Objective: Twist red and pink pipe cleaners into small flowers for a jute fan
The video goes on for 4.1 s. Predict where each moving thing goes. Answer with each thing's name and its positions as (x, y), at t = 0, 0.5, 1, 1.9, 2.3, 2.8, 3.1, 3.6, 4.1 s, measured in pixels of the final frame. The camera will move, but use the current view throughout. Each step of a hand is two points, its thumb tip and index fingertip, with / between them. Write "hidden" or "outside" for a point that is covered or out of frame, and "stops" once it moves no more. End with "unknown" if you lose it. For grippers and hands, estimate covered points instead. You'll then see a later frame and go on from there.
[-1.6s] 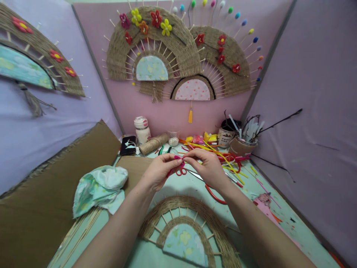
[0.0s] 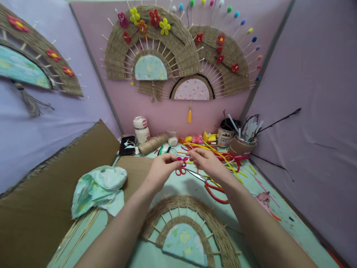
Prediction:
left hand: (184, 162)/(182, 163) (187, 164)/(185, 165) (183, 166)/(187, 168) (183, 163)/(182, 165) (181, 164)/(183, 165) (185, 162)/(185, 165) (184, 158)/(185, 163) (180, 161)/(180, 158) (178, 156)/(177, 153)
right hand: (189, 152)/(187, 158) (186, 159)/(186, 164) (188, 163)/(193, 167) (186, 162)/(188, 167) (187, 163)/(191, 169) (186, 162)/(192, 170) (188, 156)/(192, 169) (185, 159)/(187, 164) (186, 156)/(188, 162)

